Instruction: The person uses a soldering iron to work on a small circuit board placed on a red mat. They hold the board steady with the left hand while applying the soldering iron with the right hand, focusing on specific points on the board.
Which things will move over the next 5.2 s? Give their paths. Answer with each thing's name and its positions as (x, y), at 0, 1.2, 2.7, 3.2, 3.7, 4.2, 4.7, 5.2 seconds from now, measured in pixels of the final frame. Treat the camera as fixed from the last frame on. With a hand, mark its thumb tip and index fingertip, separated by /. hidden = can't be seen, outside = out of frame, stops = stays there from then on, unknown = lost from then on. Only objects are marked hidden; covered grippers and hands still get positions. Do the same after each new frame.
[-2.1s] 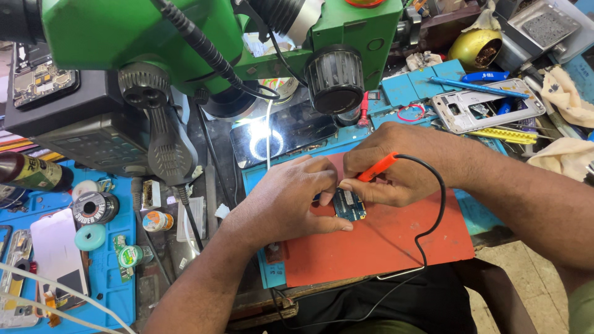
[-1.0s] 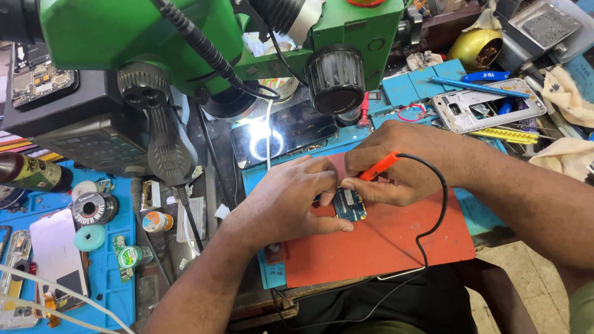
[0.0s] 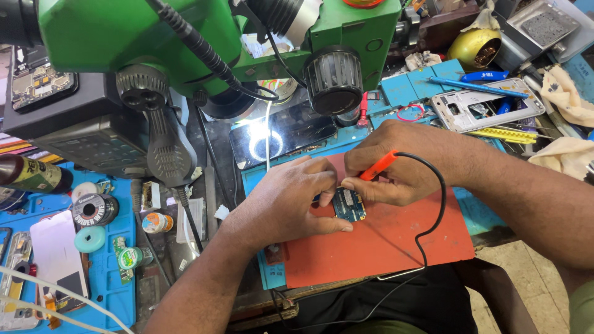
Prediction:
right hand: (351, 193)/(370, 185) (351, 194)/(376, 186) (352, 197)/(378, 189) (353, 200)/(378, 192) (354, 202)/(381, 193) (355, 203)/(382, 194) (351, 193)/(371, 186) (353, 198)/(378, 188)

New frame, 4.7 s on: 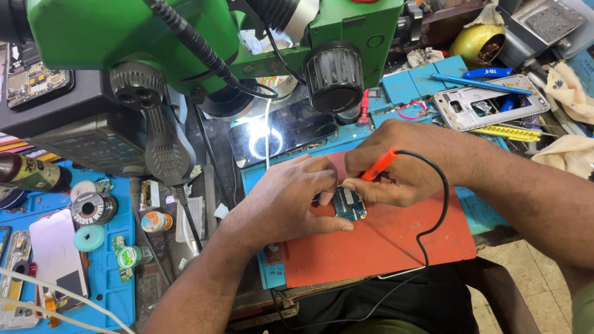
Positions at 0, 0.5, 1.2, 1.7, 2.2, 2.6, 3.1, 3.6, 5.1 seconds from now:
orange-handled soldering iron: (376, 169) (376, 173) (375, 168) (377, 182) stops
right hand: (352, 192)/(372, 185) (354, 197)/(379, 187) (351, 193)/(371, 184) (352, 204)/(375, 194) (351, 203)/(373, 196) (354, 204)/(381, 195) stops

